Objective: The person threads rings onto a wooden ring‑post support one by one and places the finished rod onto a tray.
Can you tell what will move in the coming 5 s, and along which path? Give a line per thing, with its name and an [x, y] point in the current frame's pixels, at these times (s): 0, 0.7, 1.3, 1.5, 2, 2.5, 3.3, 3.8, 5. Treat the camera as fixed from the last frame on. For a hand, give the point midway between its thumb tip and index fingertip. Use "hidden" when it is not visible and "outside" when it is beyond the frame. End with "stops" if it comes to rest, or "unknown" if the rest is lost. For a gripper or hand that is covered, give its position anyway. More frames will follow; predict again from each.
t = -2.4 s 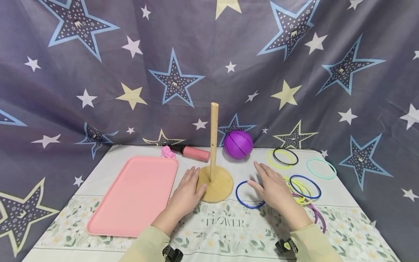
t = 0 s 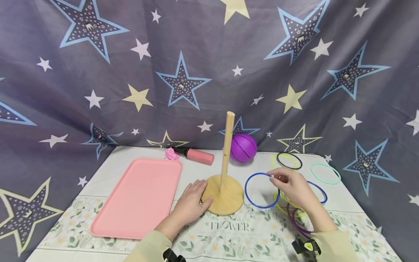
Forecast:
blue plastic ring: [262, 190] [269, 150] [246, 121] [239, 120] [230, 134] [227, 151] [225, 170] [226, 182] [225, 191]
right hand: [264, 176] [277, 140] [256, 113] [249, 113] [239, 127] [234, 146] [233, 164] [233, 175] [231, 183]

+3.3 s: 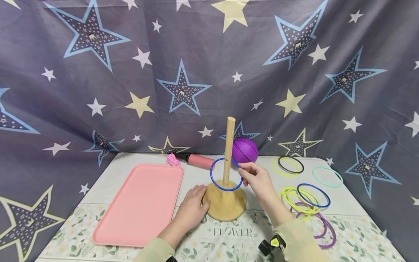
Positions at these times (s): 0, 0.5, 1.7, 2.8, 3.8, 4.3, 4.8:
blue plastic ring: [227, 174] [228, 186] [227, 196] stops
right hand: [234, 168] [235, 179] [233, 187] [234, 184] [270, 161] [277, 164] [280, 166]

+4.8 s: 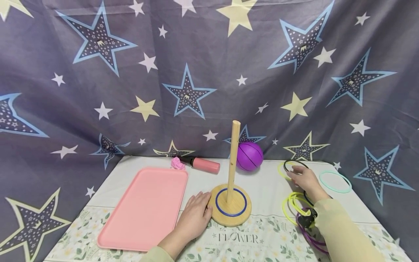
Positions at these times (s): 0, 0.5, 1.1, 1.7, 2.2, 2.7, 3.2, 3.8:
black plastic ring: [296, 169] [296, 169] [290, 171] [289, 170] [285, 169] [278, 163] [272, 152] [270, 139]
right hand: [286, 170] [285, 173] [283, 179] [282, 171] [285, 162] [285, 158] [283, 149] [283, 139]

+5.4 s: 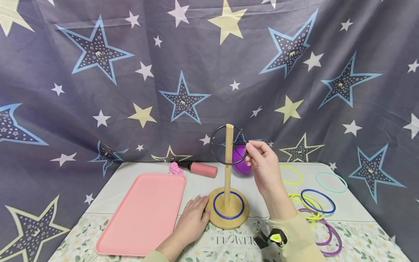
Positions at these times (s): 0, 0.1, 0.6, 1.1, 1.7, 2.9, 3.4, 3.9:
black plastic ring: [229, 145] [229, 146] [228, 159] [228, 170] [228, 182] [229, 201] stops
right hand: [243, 145] [242, 146] [239, 156] [239, 167] [236, 175] [234, 191] stops

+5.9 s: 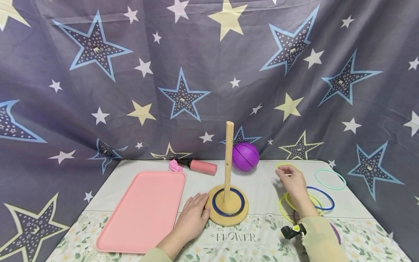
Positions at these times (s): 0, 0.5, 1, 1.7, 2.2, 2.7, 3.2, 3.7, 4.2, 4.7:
yellow plastic ring: [288, 172] [288, 172] [288, 172] [282, 176] [278, 178] [280, 171] [276, 160] [272, 149] [272, 142] [268, 140]
right hand: [272, 169] [277, 173] [275, 175] [272, 181] [270, 184] [272, 177] [280, 157] [282, 147] [283, 142] [278, 140]

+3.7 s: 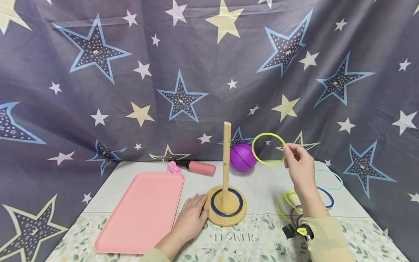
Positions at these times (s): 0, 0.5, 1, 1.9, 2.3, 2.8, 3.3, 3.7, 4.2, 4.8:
yellow plastic ring: [269, 148] [268, 141] [265, 140] [232, 134] [229, 140] [226, 157] [226, 167] [226, 176] [226, 183] [228, 190]
right hand: [278, 146] [280, 141] [274, 140] [245, 133] [240, 139] [236, 154] [235, 163] [234, 170] [233, 177] [234, 183]

